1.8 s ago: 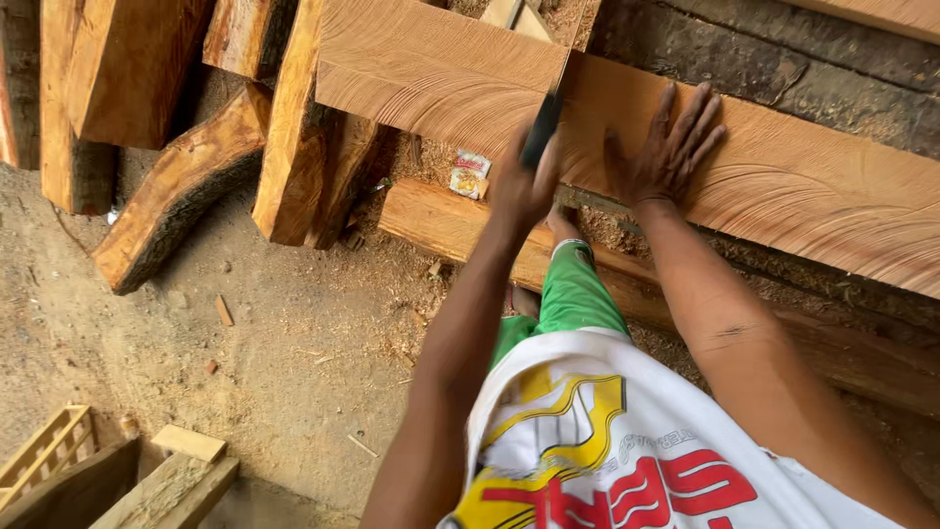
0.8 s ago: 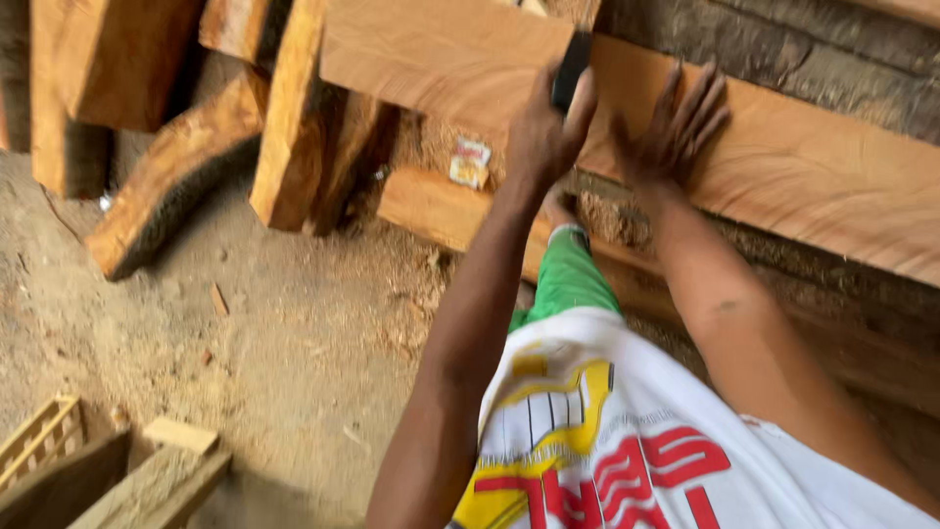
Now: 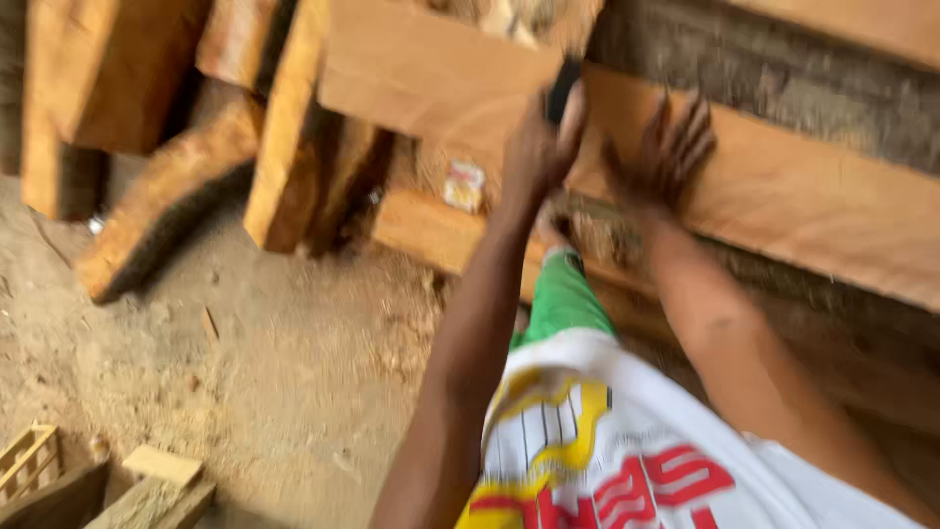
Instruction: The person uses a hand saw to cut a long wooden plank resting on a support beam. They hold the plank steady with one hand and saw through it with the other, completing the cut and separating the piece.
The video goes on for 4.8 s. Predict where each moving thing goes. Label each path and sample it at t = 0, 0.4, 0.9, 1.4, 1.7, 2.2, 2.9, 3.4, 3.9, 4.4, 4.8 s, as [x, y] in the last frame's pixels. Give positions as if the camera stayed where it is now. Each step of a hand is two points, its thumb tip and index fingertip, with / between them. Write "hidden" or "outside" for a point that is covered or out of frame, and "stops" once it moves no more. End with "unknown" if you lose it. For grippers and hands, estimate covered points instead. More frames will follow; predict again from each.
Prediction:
hand saw with black handle: [568, 71] [499, 277] [535, 179] [575, 67] [534, 181] [574, 63] [535, 154] [512, 239] [592, 29] [514, 237] [568, 67]
left hand: [574, 109]/[552, 97] [477, 374]/[467, 332] [530, 251]/[513, 217] [573, 121]/[552, 100] [526, 255]/[515, 223] [576, 113]/[555, 98] [542, 208]/[526, 188] [503, 322]/[490, 284] [602, 68]/[572, 58] [491, 357]/[483, 312] [574, 130]/[553, 115]
right hand: [602, 119]/[671, 69] [605, 138]/[667, 95] [604, 137]/[670, 91] [606, 133]/[671, 92] [607, 128]/[672, 85] [604, 133]/[671, 90] [605, 133]/[670, 92] [608, 129]/[674, 88] stops

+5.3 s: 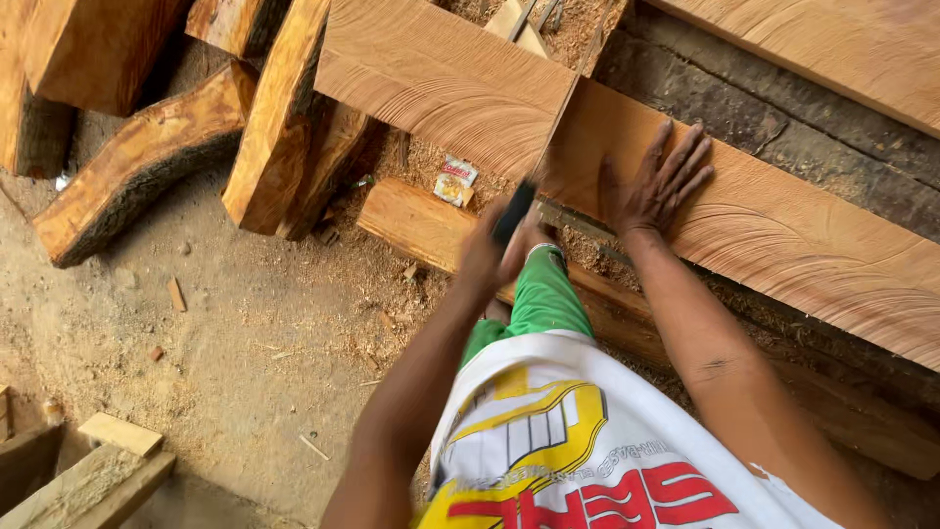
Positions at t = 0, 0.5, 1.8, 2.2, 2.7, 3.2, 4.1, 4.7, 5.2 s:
hand saw with black handle: [535, 172] [491, 276] [589, 75] [494, 271] [554, 138] [566, 104] [596, 57] [521, 210] [511, 226]
left hand: [536, 234]/[520, 205] [463, 379]/[457, 334] [594, 116]/[567, 105] [454, 415]/[442, 365] [554, 206]/[535, 177] [571, 165]/[552, 136] [607, 100]/[576, 94] [511, 294]/[500, 259] [505, 326]/[489, 280]
right hand: [606, 157]/[675, 122] [606, 156]/[675, 119] [604, 157]/[677, 121] [610, 156]/[678, 120] [605, 134]/[681, 98] [607, 151]/[679, 117] [606, 146]/[680, 109] [611, 151]/[682, 118] [613, 146]/[683, 109]

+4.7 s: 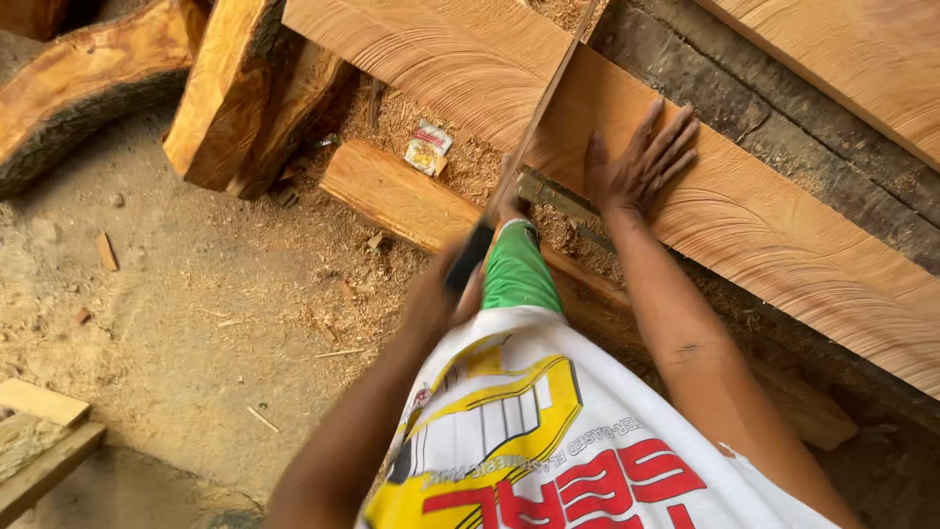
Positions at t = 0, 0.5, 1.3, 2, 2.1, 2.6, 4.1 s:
hand saw with black handle: [507, 182] [497, 198] [501, 190] [545, 113] [489, 219] [577, 54] [572, 59]
left hand: [491, 268]/[481, 232] [483, 301]/[470, 253] [487, 294]/[473, 241] [538, 196]/[517, 160] [477, 326]/[461, 277] [580, 107]/[551, 83] [575, 116]/[547, 95]

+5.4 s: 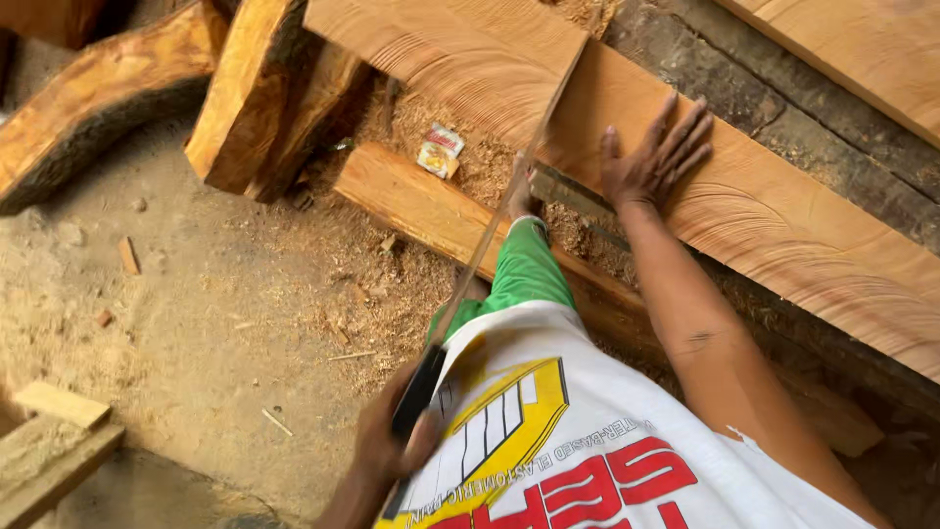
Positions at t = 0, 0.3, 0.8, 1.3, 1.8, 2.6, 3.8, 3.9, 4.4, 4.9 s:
hand saw with black handle: [480, 253] [573, 80] [481, 254] [603, 26] [517, 179] [518, 179] [552, 126] [499, 221] [601, 31] [493, 229]
left hand: [439, 392]/[429, 340] [567, 155]/[544, 127] [434, 404]/[423, 353] [621, 51]/[583, 48] [502, 266]/[488, 223] [500, 277]/[483, 232] [538, 206]/[522, 173] [475, 327]/[461, 283] [629, 51]/[591, 54] [461, 344]/[449, 291]

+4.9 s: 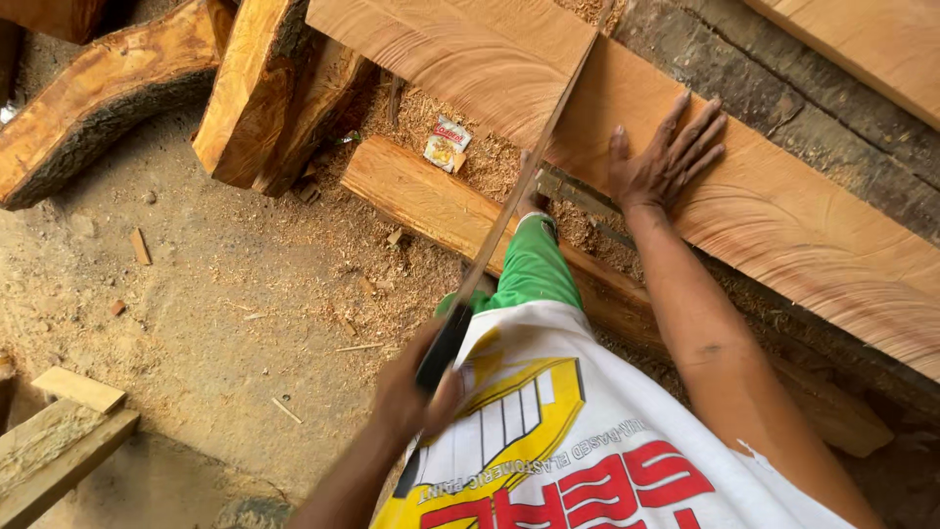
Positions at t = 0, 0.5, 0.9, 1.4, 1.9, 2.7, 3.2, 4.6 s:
hand saw with black handle: [498, 232] [547, 147] [542, 145] [486, 257] [596, 57] [593, 52] [535, 155] [486, 262]
left hand: [465, 347]/[453, 294] [531, 230]/[515, 192] [539, 216]/[523, 178] [443, 389]/[434, 340] [609, 98]/[579, 75] [601, 101]/[575, 82] [524, 236]/[509, 194] [441, 411]/[424, 357]
right hand: [622, 127]/[692, 94] [619, 121]/[696, 89] [617, 127]/[693, 97] [621, 125]/[695, 90] [616, 103]/[702, 70] [619, 118]/[697, 86] [622, 123]/[697, 92] [626, 122]/[701, 89]

